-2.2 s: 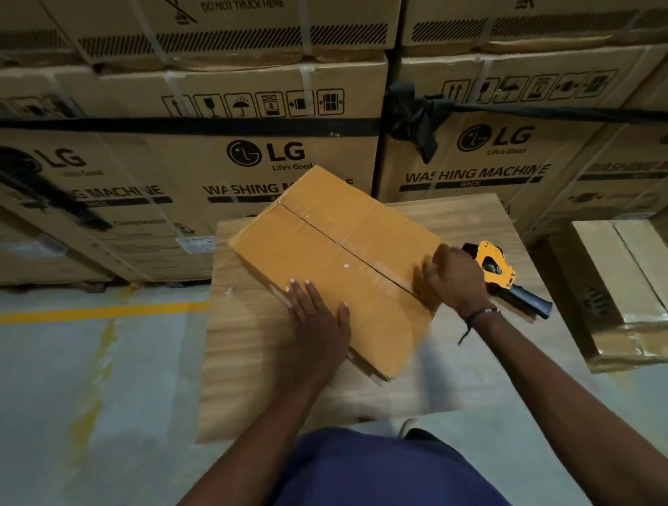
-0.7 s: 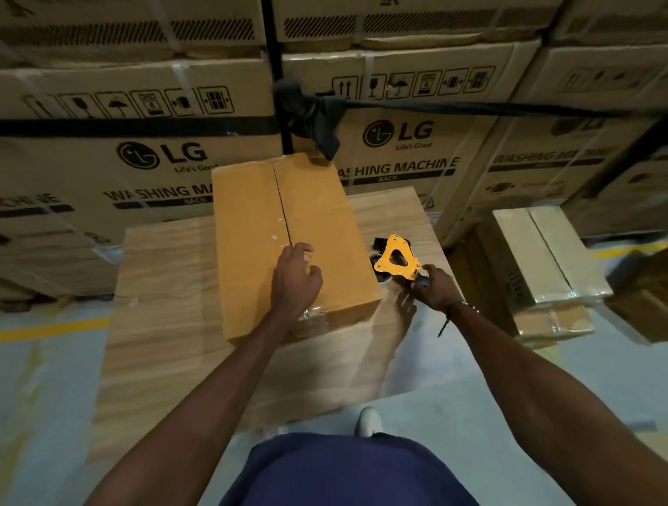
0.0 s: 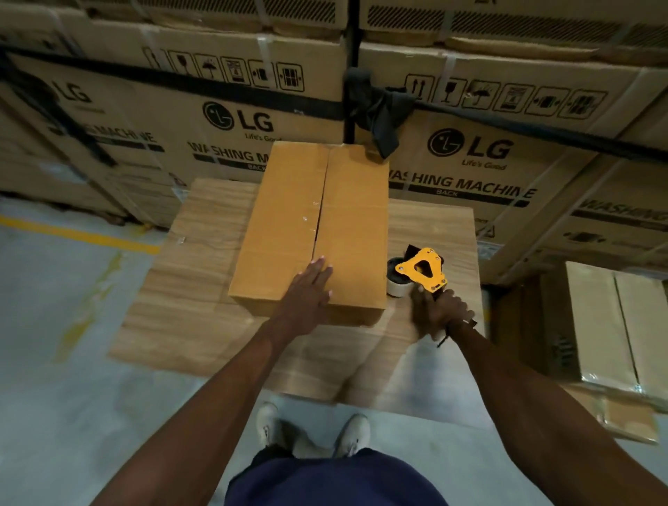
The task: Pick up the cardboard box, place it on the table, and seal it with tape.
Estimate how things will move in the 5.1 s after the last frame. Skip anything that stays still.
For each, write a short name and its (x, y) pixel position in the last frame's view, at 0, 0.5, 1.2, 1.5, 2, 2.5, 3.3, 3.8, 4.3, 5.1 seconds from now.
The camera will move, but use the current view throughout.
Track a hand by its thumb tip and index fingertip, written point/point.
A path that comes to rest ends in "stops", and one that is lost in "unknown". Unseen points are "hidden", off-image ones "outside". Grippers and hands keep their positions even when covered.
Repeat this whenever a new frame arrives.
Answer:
yellow and black tape dispenser: (421, 271) (414, 202) (255, 242) (265, 268) (241, 278) (252, 274) (248, 277) (310, 281) (339, 283) (398, 290)
left hand: (328, 290)/(329, 266) (329, 287)/(331, 267) (245, 274)/(246, 266) (227, 285)/(223, 283) (217, 290)/(210, 289) (223, 306)/(224, 286) (233, 332)/(231, 287) (229, 335)/(229, 282) (306, 346)/(317, 302) (352, 346)/(360, 301)
right hand: (419, 288)/(442, 304) (453, 196)/(443, 244) (286, 226)/(295, 268) (294, 250)/(307, 292) (261, 259)/(293, 299) (278, 259)/(292, 296) (276, 260)/(295, 300) (342, 264)/(358, 294) (370, 269)/(390, 309) (434, 275)/(443, 307)

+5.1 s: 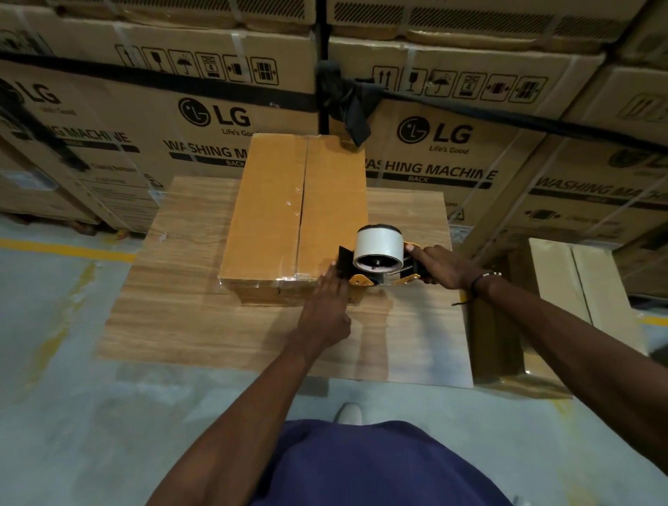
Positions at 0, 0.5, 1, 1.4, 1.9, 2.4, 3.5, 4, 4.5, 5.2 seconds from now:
orange-brown cardboard box: (300, 214) (300, 214) (300, 214) (300, 214) (300, 214) (300, 214) (300, 213) (300, 212) (288, 212) (237, 225)
yellow and black tape dispenser: (379, 261) (401, 266) (412, 265) (412, 269) (409, 260) (410, 272) (417, 276) stops
left hand: (340, 317)/(345, 276) (335, 322)/(344, 266) (334, 321)/(345, 267) (337, 324)/(344, 268) (338, 323)/(343, 267) (339, 321)/(344, 266) (329, 292)/(341, 273) (284, 284)/(300, 264) (244, 276)/(260, 255) (216, 270)/(194, 252)
right hand: (410, 244)/(420, 274) (431, 254)/(437, 280) (440, 262)/(439, 268) (441, 255)/(455, 284) (433, 253)/(449, 269) (416, 298)/(433, 307) (371, 255)/(374, 251) (370, 258)/(365, 254) (353, 259)/(360, 250) (251, 259)/(266, 265)

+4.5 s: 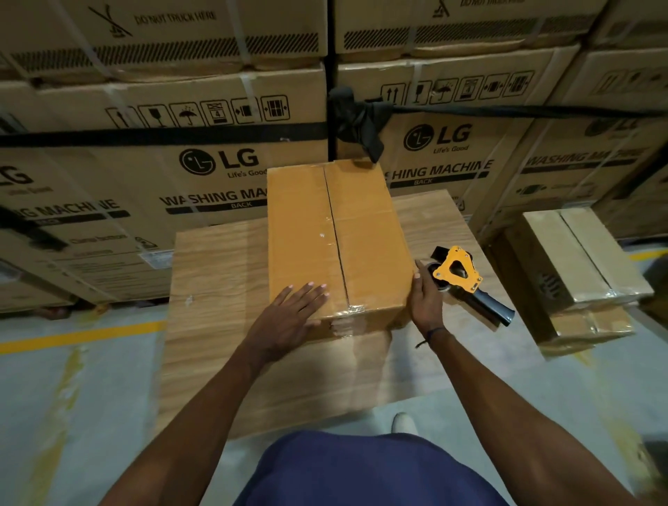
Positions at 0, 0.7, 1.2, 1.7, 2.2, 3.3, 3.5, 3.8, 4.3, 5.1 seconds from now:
orange-brown cardboard box: (336, 242) (287, 269) (296, 263) (320, 269) (316, 270) (319, 272) (343, 265) (356, 250) (364, 248) (368, 248)
left hand: (318, 319)/(326, 293) (285, 321)/(253, 308) (306, 327)/(266, 313) (260, 308)/(241, 285) (336, 324)/(306, 301) (347, 328)/(299, 299) (331, 325)/(301, 283) (332, 297)/(313, 254) (403, 271)/(400, 258) (426, 273)/(420, 269)
right hand: (418, 273)/(417, 263) (327, 300)/(339, 302) (337, 268)/(342, 246) (339, 321)/(350, 297) (360, 264)/(362, 241) (378, 256)/(392, 233) (402, 278)/(422, 256) (412, 274)/(434, 252) (484, 274)/(490, 268) (479, 286)/(491, 292)

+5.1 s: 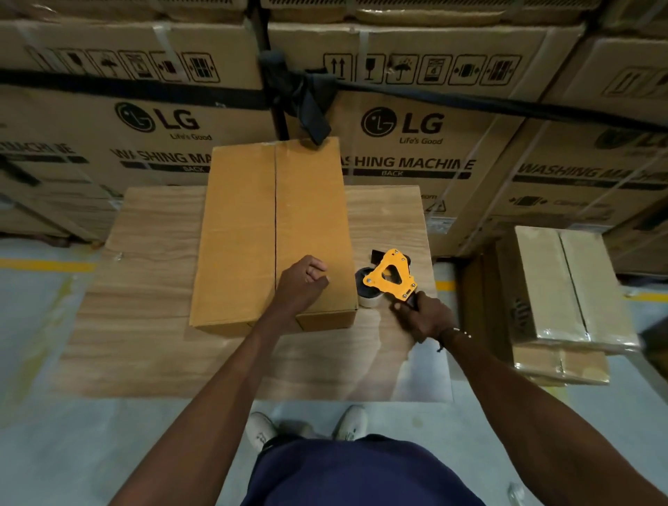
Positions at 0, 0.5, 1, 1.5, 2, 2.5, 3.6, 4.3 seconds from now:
yellow and black tape dispenser: (390, 278) (387, 219) (269, 219) (204, 267) (232, 287) (232, 295) (233, 301) (308, 289)
left hand: (326, 278)/(322, 273) (323, 274)/(323, 276) (253, 263)/(267, 269) (197, 300)/(196, 295) (193, 309)/(165, 310) (188, 317)/(171, 324) (205, 372)/(195, 319) (282, 372)/(273, 313)
right hand: (394, 302)/(414, 310) (409, 221)/(420, 255) (291, 222)/(304, 264) (217, 264)/(246, 297) (240, 283)/(278, 304) (237, 291)/(273, 313) (250, 292)/(284, 316) (335, 285)/(364, 310)

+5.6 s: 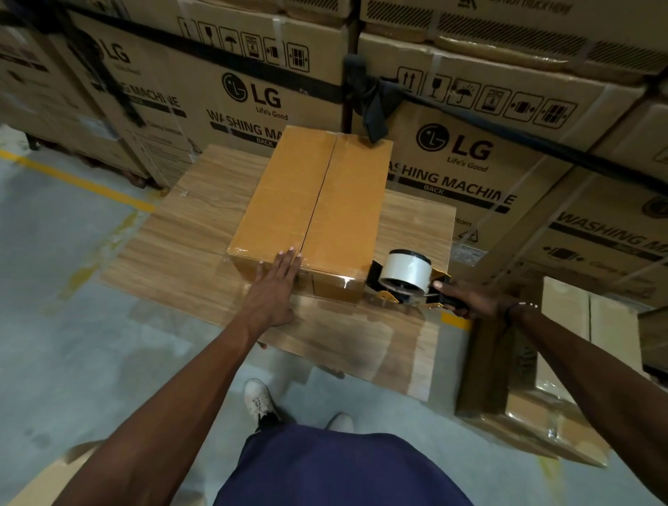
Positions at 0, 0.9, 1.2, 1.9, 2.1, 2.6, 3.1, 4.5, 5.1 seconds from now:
left hand: (293, 314)/(297, 253) (294, 316)/(295, 254) (296, 315)/(296, 253) (294, 317)/(296, 254) (290, 314)/(298, 254) (295, 259)/(300, 255) (270, 271)/(286, 254) (237, 227)/(238, 215) (240, 224)/(240, 227)
right hand: (429, 285)/(433, 296) (418, 293)/(433, 315) (405, 325)/(418, 325) (362, 281)/(361, 280) (356, 267)/(362, 271) (300, 259)/(306, 242) (316, 277)/(315, 247) (361, 249)/(380, 246) (369, 243)/(371, 250)

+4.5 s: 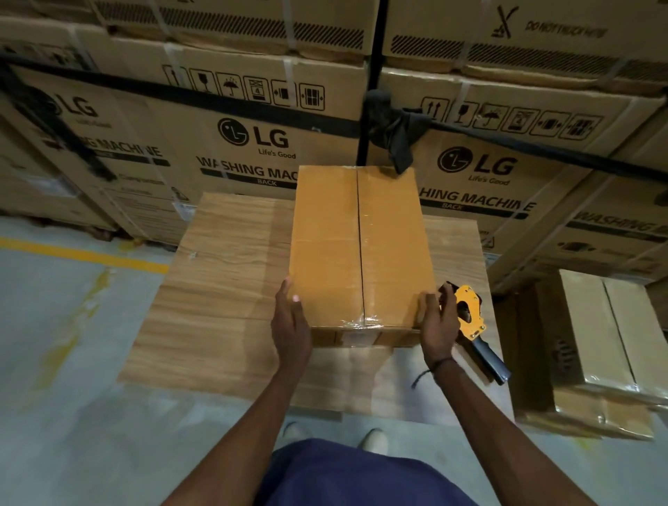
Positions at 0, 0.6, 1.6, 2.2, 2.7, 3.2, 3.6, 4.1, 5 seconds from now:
orange-brown cardboard box: (361, 254) (359, 252) (362, 278) (361, 282) (363, 279) (357, 290) (353, 307) (350, 286) outside
left hand: (293, 297)/(288, 282) (292, 291)/(286, 291) (327, 245)/(308, 224) (353, 199)/(344, 178) (343, 210)/(336, 189) (313, 258)/(299, 235) (306, 277)/(290, 262) (294, 254)/(286, 239) outside
right hand: (429, 295)/(442, 286) (433, 286)/(426, 289) (405, 262)/(434, 255) (386, 242)/(397, 218) (384, 239)/(396, 218) (385, 254)/(404, 240) (394, 284)/(410, 291) (413, 285)/(426, 283) outside

